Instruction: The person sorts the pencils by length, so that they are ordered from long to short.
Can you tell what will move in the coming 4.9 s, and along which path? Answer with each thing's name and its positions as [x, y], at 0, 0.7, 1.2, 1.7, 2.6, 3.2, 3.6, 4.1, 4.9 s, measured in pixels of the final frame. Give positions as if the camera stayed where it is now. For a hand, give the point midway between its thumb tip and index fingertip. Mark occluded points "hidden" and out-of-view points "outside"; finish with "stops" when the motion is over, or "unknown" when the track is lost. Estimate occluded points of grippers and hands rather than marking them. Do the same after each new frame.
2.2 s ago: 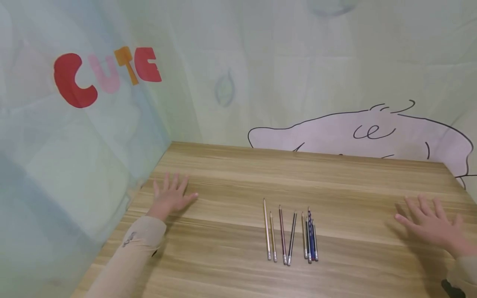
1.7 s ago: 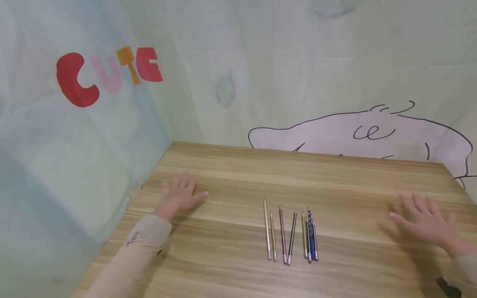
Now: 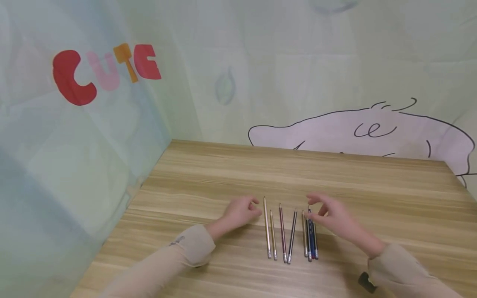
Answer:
long yellow pencil: [267, 227] [267, 227] [267, 227] [265, 227] [265, 226] [264, 226] [264, 225] [268, 208] [272, 185]
red striped pencil: [282, 233] [282, 233] [282, 233] [282, 232] [287, 234] [287, 233] [288, 232] [292, 216] [293, 193]
left hand: [251, 206] [258, 215] [259, 217] [258, 217] [257, 217] [256, 216] [256, 212] [260, 196] [262, 175]
right hand: [296, 204] [277, 216] [273, 217] [271, 217] [272, 218] [272, 218] [273, 217] [278, 202] [283, 183]

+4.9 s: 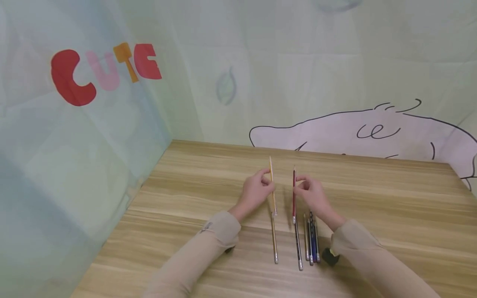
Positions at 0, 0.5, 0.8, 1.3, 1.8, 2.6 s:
red striped pencil: [294, 195] [292, 187] [291, 187] [291, 185] [292, 180] [290, 184]
right hand: [284, 184] [283, 178] [281, 178] [281, 175] [283, 170] [280, 174]

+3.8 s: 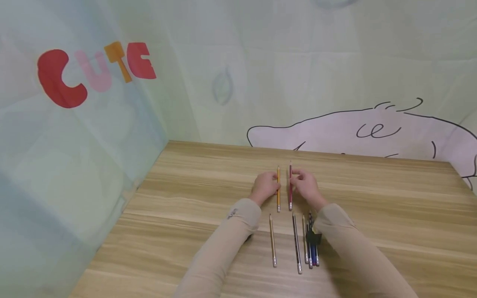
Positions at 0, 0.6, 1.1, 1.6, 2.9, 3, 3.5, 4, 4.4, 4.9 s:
left hand: [269, 180] [269, 180] [270, 180] [270, 180] [270, 180] [269, 180] [269, 178] [270, 178] [269, 182] [275, 195]
right hand: [280, 176] [277, 178] [276, 179] [276, 180] [275, 182] [276, 182] [277, 180] [284, 180] [293, 180] [301, 191]

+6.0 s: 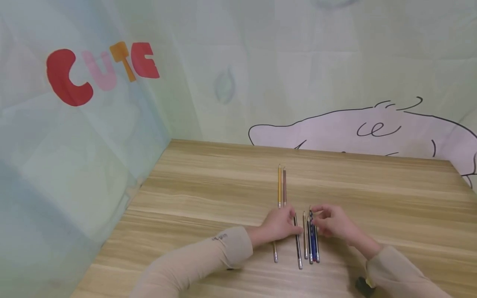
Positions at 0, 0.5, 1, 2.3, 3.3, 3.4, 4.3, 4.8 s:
black striped pencil: [297, 238] [297, 238] [289, 236] [288, 236] [290, 223] [291, 218] [296, 206] [297, 206]
blue patterned pencil: [312, 233] [312, 236] [310, 236] [313, 238] [314, 224] [314, 221] [306, 207] [305, 207]
short black pencil: [317, 243] [318, 247] [319, 249] [324, 253] stops
left hand: [289, 223] [289, 227] [283, 226] [280, 228] [285, 213] [286, 210] [288, 196] [289, 197]
right hand: [301, 214] [299, 219] [297, 222] [299, 223] [300, 213] [300, 210] [296, 199] [295, 200]

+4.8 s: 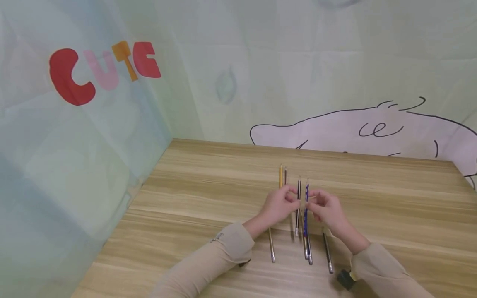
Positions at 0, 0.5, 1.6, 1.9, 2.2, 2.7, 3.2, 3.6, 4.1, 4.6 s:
black striped pencil: [298, 206] [298, 206] [298, 188] [296, 186] [297, 187] [297, 188] stops
blue patterned pencil: [306, 207] [305, 207] [307, 194] [307, 194] [308, 193] [310, 193] [312, 193] [313, 192] [314, 192] [312, 188]
left hand: [290, 197] [290, 196] [288, 180] [287, 178] [288, 180] [287, 180] [289, 184] stops
right hand: [296, 200] [295, 200] [298, 186] [298, 185] [298, 185] [301, 184] [303, 184] [304, 184] [305, 183] [303, 179]

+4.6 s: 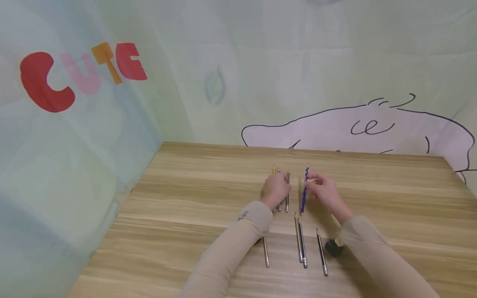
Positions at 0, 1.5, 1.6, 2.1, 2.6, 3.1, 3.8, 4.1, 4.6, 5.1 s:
blue patterned pencil: [305, 189] [297, 192] stops
left hand: [279, 185] [278, 182] [278, 182] [279, 183] [278, 183] [279, 183] [278, 180] [277, 177] [271, 177] [264, 185]
right hand: [296, 180] [285, 183] [285, 184] [285, 184] [285, 184] [284, 184] [284, 184] [286, 182] [290, 182] [295, 189]

